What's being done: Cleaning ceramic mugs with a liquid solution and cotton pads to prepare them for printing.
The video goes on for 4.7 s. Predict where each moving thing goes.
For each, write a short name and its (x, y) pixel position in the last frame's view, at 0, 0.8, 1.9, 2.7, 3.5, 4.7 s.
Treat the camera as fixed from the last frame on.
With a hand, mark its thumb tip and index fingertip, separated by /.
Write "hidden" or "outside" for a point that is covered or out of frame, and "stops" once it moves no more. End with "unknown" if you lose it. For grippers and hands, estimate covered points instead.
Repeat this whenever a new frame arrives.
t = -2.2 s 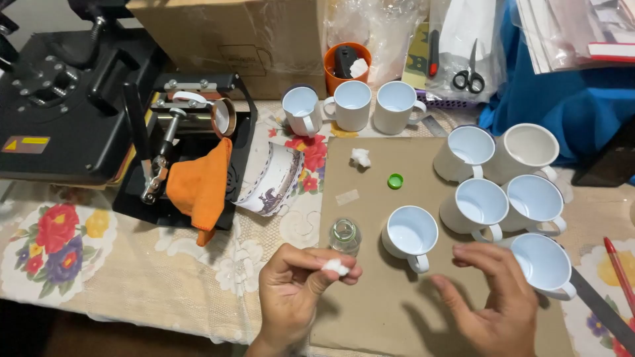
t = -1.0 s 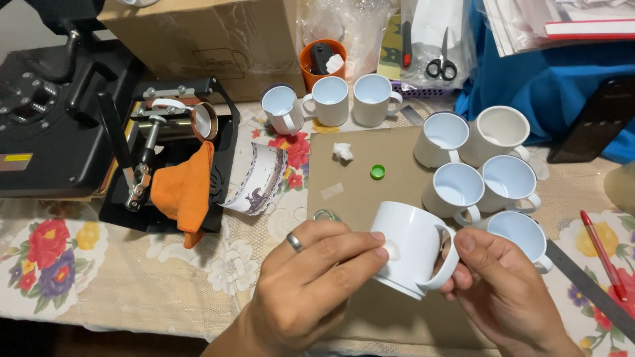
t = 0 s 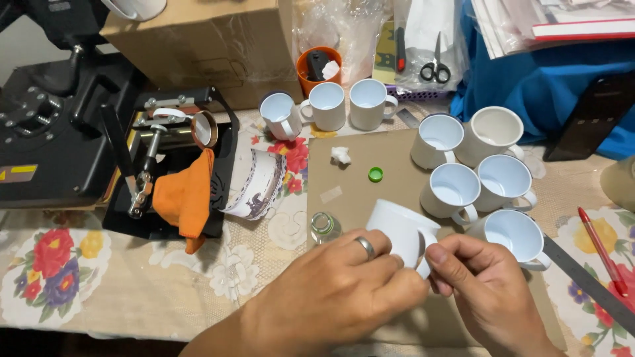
white mug: (402, 233) (403, 227) (396, 248) (391, 235) (394, 246) (435, 206)
small cotton wad: hidden hidden hidden hidden (365, 305) (349, 261)
left hand: (408, 268)/(398, 284) (418, 272)/(398, 292) (380, 259)/(374, 267) (411, 275)/(390, 302) (359, 311)/(365, 295) (344, 267)/(307, 294)
right hand: (434, 251)/(424, 271) (426, 255)/(420, 266) (432, 259)/(431, 284) (419, 263)/(422, 282) (438, 255)/(437, 278) (436, 250)/(447, 236)

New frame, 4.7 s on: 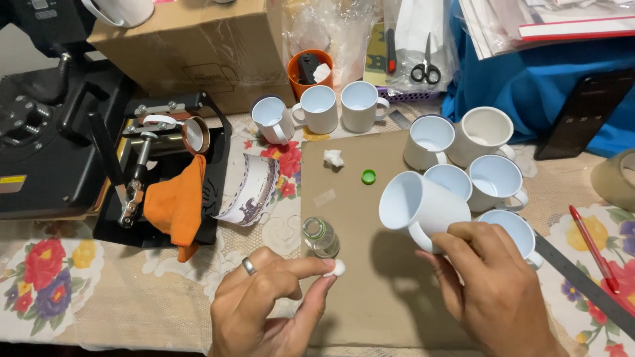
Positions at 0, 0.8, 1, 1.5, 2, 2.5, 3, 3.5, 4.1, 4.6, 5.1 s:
white mug: (425, 208) (390, 282) (389, 273) (380, 274) (381, 266) (381, 256) (383, 261) (389, 266) (403, 262) (392, 268) (382, 256)
small cotton wad: (336, 267) hidden hidden hidden hidden hidden (414, 296) hidden hidden (353, 314) hidden
left hand: (332, 273)/(294, 302) (396, 330)/(374, 344) (417, 301)/(398, 324) (385, 315)/(386, 335) (389, 306)/(403, 296) (433, 299)/(407, 318) (411, 309)/(415, 314) (349, 339)/(367, 322) (410, 296)/(389, 315) (343, 323)/(338, 332) (409, 297)/(398, 328)
right hand: (426, 252)/(437, 238) (437, 351)/(422, 314) (426, 348)/(432, 339) (429, 351)/(417, 311) (446, 334)/(419, 309) (442, 337)/(416, 296) (436, 347)/(423, 305) (443, 332)/(422, 316) (433, 330)/(436, 298) (440, 332)/(413, 311) (436, 338)/(432, 321)

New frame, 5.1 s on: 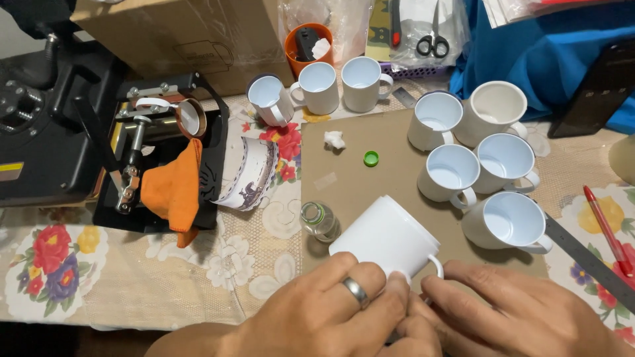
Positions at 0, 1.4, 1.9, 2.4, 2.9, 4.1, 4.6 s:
white mug: (385, 241) (393, 245) (398, 250) (408, 260) (423, 261) (395, 234) (398, 235)
small cotton wad: hidden hidden hidden (374, 264) (388, 259) (386, 235) hidden
left hand: (411, 286)/(399, 318) (426, 299)/(408, 313) (345, 288)/(384, 263) (347, 275)/(384, 274) (381, 262)/(388, 251) (385, 244)/(375, 247) (390, 249)/(384, 258)
right hand: (439, 326)/(435, 308) (436, 324)/(422, 281) (437, 320)/(418, 305) (437, 300)/(419, 289) (456, 255)/(419, 250) (393, 275)/(408, 187) (398, 274)/(414, 186)

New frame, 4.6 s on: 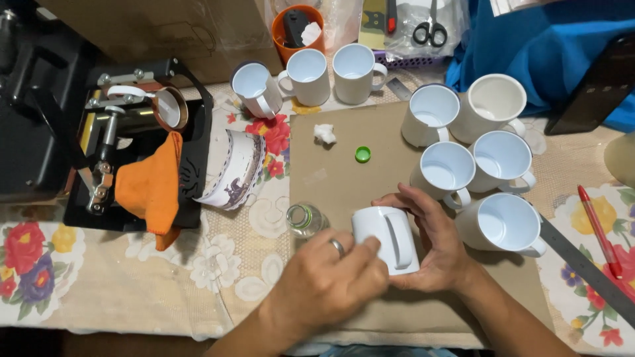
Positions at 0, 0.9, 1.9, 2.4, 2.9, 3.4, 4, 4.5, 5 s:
white mug: (386, 240) (392, 243) (396, 260) (393, 269) (390, 269) (387, 270) (386, 269) (391, 263) (376, 247)
small cotton wad: hidden hidden (387, 278) (382, 266) (378, 268) (378, 261) (379, 260) (353, 260) (324, 268)
left hand: (377, 259)/(371, 268) (380, 264)/(372, 278) (366, 280)/(380, 278) (376, 267)/(359, 253) (369, 269)/(369, 261) (370, 263)/(374, 254) (369, 264)/(373, 255) (345, 267)/(326, 249) (320, 269)/(294, 249)
right hand: (385, 281)/(402, 188) (384, 281)/(404, 194) (386, 302)/(414, 200) (377, 306)/(413, 209) (374, 302)/(414, 219) (372, 306)/(408, 217) (375, 309)/(412, 213) (383, 304)/(420, 206) (373, 274)/(384, 199)

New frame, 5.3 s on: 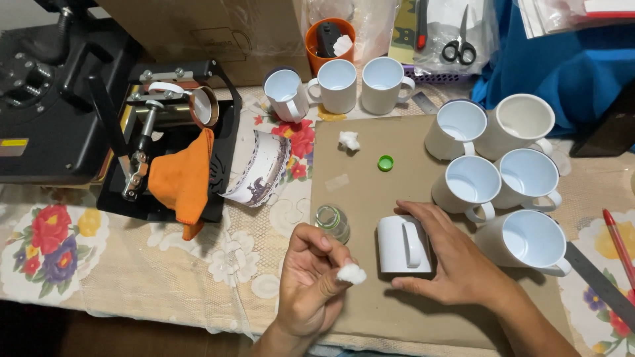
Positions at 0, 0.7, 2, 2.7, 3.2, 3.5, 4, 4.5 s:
white mug: (404, 245) (428, 264) stops
small cotton wad: (350, 274) (340, 279) (311, 248) (342, 206) (398, 174) (385, 179) (361, 189) hidden
larger cotton wad: (348, 141) (348, 141) (348, 141) (348, 141) (348, 141) (349, 137) (312, 198) (332, 208)
green bottle cap: (385, 163) (385, 162) (377, 220) (383, 226) stops
left hand: (348, 274)/(324, 250) (335, 280)/(315, 268) (306, 254)/(295, 249) (316, 235)/(300, 211) (328, 159)/(334, 139) (353, 147)/(352, 142) (320, 212)/(300, 215) (305, 224)/(329, 206)
right hand: (390, 287)/(398, 205) (397, 172)/(394, 154) (394, 227)/(385, 219) (346, 212)/(344, 207) (407, 176)/(394, 167) (411, 187)/(386, 181) (352, 207)/(354, 187) (329, 239)/(342, 212)

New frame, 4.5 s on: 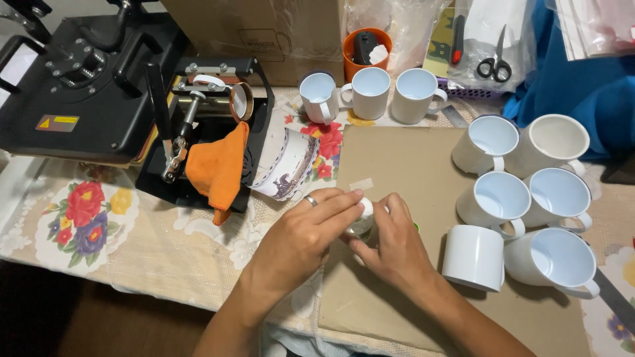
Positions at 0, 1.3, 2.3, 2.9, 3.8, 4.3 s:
small cotton wad: hidden hidden hidden (421, 214) (392, 228) hidden
larger cotton wad: (365, 207) (368, 186) (343, 187) (365, 207) (385, 218) (395, 216)
small clear glass bottle: (360, 226) (365, 213) (384, 163) (385, 168) stops
left hand: (336, 220)/(362, 205) (337, 204)/(363, 184) (334, 194)/(335, 170) (351, 214)/(357, 199) (371, 231)/(377, 218) (377, 232)/(389, 217)
right hand: (352, 240)/(367, 215) (350, 230)/(366, 192) (368, 189)/(398, 151) (417, 216)/(426, 208) (401, 229)/(399, 227) (396, 229)/(395, 222)

